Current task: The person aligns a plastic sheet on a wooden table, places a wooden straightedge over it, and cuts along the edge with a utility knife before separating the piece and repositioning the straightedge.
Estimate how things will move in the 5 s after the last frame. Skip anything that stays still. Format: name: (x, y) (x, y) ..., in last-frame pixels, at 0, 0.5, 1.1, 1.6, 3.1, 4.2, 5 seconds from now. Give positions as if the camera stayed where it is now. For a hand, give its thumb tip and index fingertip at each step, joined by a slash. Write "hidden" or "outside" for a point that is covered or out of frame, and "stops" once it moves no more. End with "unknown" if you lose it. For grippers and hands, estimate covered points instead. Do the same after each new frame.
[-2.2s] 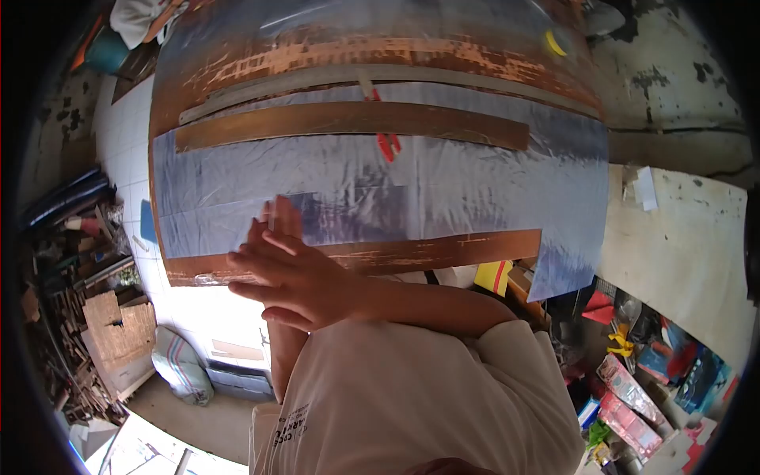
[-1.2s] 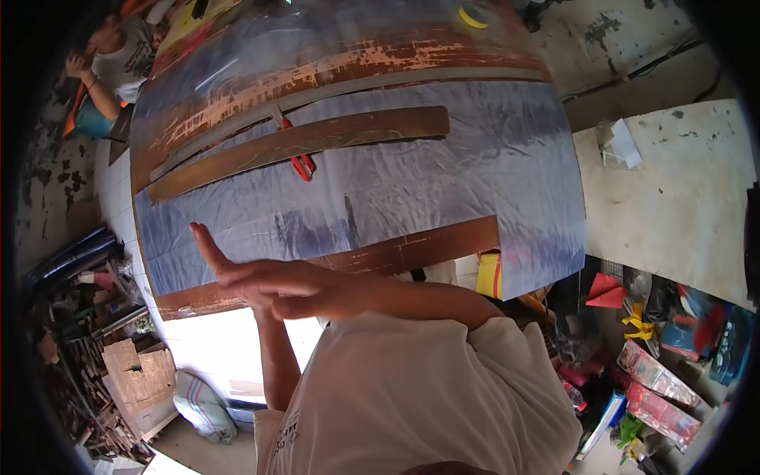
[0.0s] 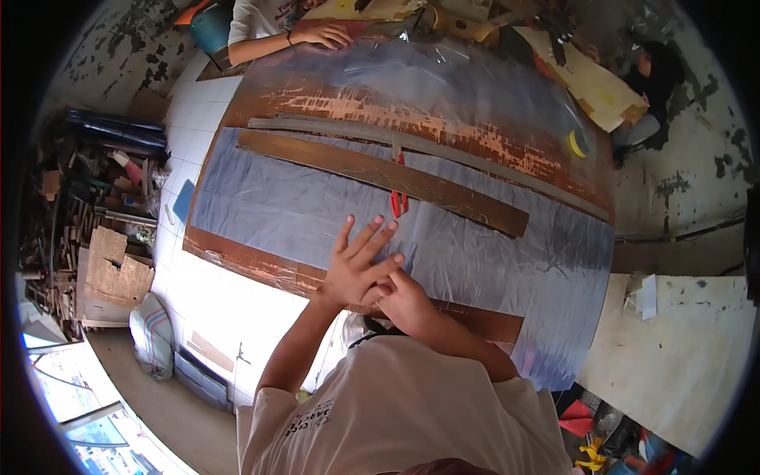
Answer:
brown wooden straightedge: (386, 175) (386, 175) (386, 175) (386, 175) (364, 160) (360, 244) (359, 250)
left hand: (392, 291)/(404, 251) (301, 249)/(351, 218) (415, 322)/(422, 284) (289, 267)/(292, 223) (290, 242)/(296, 249) (268, 228)/(257, 218) (273, 226)/(264, 215)
right hand: (388, 254)/(357, 254) (322, 332)/(298, 309) (325, 270)/(297, 298) (307, 234)/(275, 245) (445, 210)/(429, 171) (424, 282)/(409, 244) (418, 280)/(428, 248)

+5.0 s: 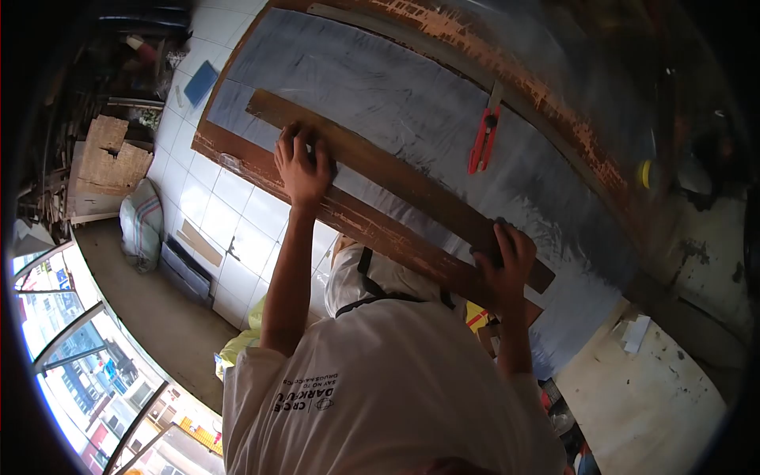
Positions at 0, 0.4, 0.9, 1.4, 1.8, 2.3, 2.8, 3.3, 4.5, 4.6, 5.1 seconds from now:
brown wooden straightedge: (401, 180) (414, 189) (414, 188) (425, 193) (438, 195) (435, 196) (438, 204) (425, 194) (448, 210) (450, 212) (456, 210)
left hand: (320, 142)/(311, 126) (322, 140)/(315, 126) (321, 141)/(313, 127) (317, 139)/(304, 126) (331, 144)/(315, 128) (332, 146)/(315, 127) (340, 150)/(322, 127) (336, 149)/(321, 126) (363, 159)/(324, 126) stops
right hand: (476, 252)/(499, 224) (479, 254)/(499, 229) (479, 253)/(498, 231) (491, 261)/(505, 239) (510, 266)/(525, 240) (490, 255)/(496, 228) (498, 270)/(506, 243) (497, 272)/(504, 243) (501, 274)/(509, 245) (504, 273)/(512, 247) (506, 268)/(515, 243)

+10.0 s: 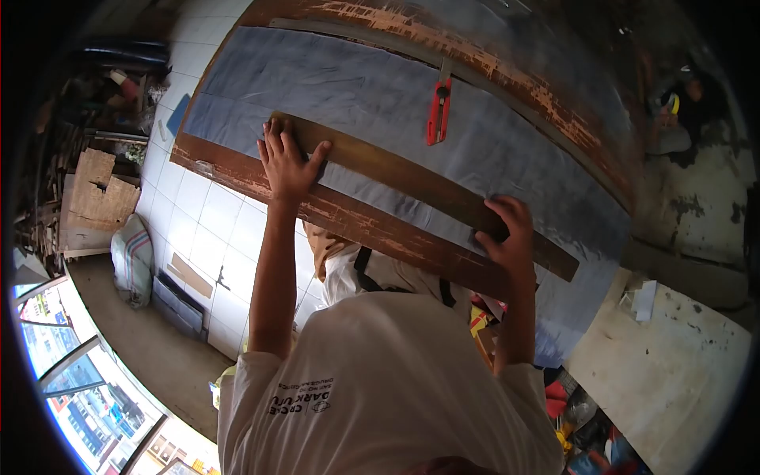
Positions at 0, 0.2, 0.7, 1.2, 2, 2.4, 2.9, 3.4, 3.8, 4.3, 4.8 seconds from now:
brown wooden straightedge: (425, 186) (422, 185) (410, 177) (391, 163) (365, 150) (360, 157) (356, 150) (366, 152) (394, 165) (421, 184) (416, 179)
right hand: (480, 233)/(489, 202) (474, 224)/(478, 195) (367, 195)/(353, 168) (359, 177)/(348, 156) (364, 172)/(351, 162) (366, 173)/(351, 163) (366, 170)/(351, 162) (368, 174)/(354, 160) (372, 174)/(356, 161) (371, 187)/(358, 167) (428, 201)/(446, 176)

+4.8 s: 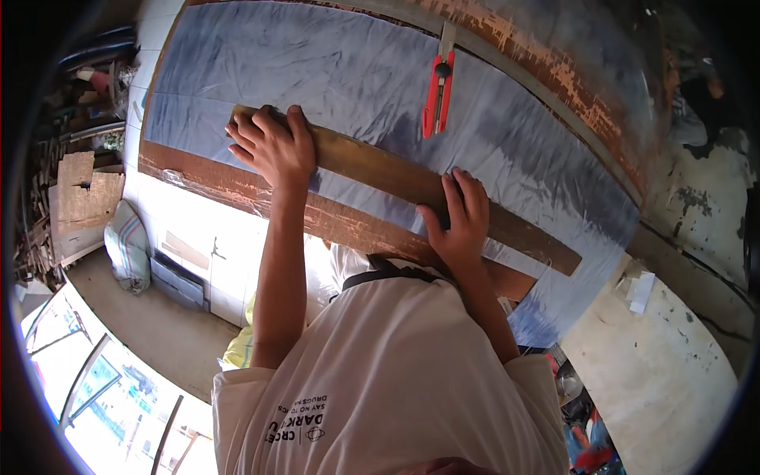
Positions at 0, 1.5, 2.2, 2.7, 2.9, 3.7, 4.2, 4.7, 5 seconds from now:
brown wooden straightedge: (410, 182) (405, 176) (421, 175) (423, 167) (424, 166) (419, 175) (398, 181) (398, 176) (373, 180)
red utility knife: (439, 88) (439, 88) (417, 104) (393, 126) (391, 127) (386, 127) (359, 134) (426, 146) (464, 156)
left hand: (295, 108)/(262, 107) (284, 110)/(263, 111) (281, 115)/(248, 112) (283, 114)/(250, 111) (280, 114)/(251, 112) (270, 128)/(245, 122) (267, 130)/(245, 123) (266, 129)/(246, 122) (268, 123)/(246, 118)
right hand: (423, 208)/(446, 179) (442, 133)/(459, 108) (411, 129)/(426, 120) (367, 158)/(397, 146) (365, 160)/(393, 147) (364, 159)/(394, 144) (376, 154)/(355, 121) (355, 152)/(309, 121) (352, 149)/(317, 117)

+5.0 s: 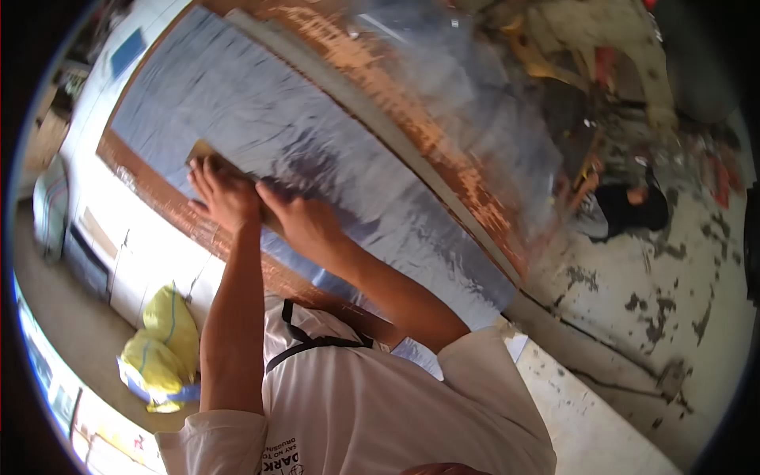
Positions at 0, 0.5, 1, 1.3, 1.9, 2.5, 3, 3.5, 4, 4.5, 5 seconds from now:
brown wooden straightedge: (289, 229) (328, 246) (335, 244) (334, 238) (336, 241) (336, 241) (336, 241) (336, 241) (335, 234) (332, 227) (329, 226)
red utility knife: (365, 239) (407, 258) (410, 287) (410, 287) (416, 285) (414, 283) (413, 280) (410, 282) (407, 291) (384, 303) (383, 302)
left hand: (224, 169)/(207, 155) (223, 171)/(208, 155) (224, 169)/(208, 154) (226, 152)/(202, 145) (185, 205)/(191, 203) (185, 216)/(194, 208) (190, 229)/(200, 217) (193, 231)/(194, 230) (272, 221)/(255, 191) stops
right hand: (284, 216)/(265, 183) (391, 267)/(417, 251) (398, 292)/(419, 281) (397, 291)/(421, 280) (404, 291)/(427, 280) (402, 290)/(425, 280) (400, 287)/(422, 276) (397, 285)/(419, 273) (393, 294)/(412, 275) (379, 309)/(389, 285) (378, 304)/(388, 283)

